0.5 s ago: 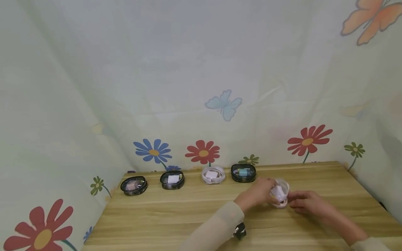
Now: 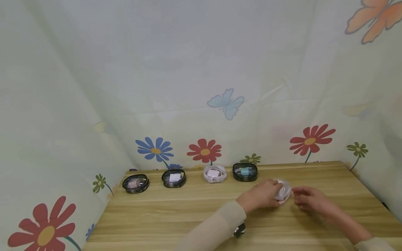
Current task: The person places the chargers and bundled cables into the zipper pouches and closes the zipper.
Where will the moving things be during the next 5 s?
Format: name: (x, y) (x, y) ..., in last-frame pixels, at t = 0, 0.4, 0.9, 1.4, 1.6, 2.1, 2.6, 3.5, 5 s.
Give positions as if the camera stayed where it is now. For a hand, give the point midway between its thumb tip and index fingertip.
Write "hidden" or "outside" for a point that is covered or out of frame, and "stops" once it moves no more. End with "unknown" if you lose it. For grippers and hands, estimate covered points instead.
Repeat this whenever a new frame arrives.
white clear zipper pouch: (282, 191) (278, 186) (278, 187) (278, 186) (278, 186) (276, 187) (275, 187) (275, 188) (274, 191)
left hand: (275, 192) (268, 186) (270, 188) (272, 187) (273, 186) (274, 189) (272, 189) stops
right hand: (288, 192) (290, 189) (283, 190) (283, 189) (284, 192) (280, 193) (276, 191) (278, 186) (279, 201)

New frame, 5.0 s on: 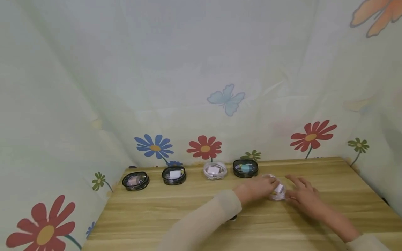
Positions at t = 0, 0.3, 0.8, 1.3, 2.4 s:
white clear zipper pouch: (274, 188) (276, 187) (277, 182) (276, 181) (279, 175)
left hand: (269, 186) (270, 184) (271, 182) (273, 181) (277, 176)
right hand: (280, 198) (281, 193) (281, 188) (274, 189) (280, 181)

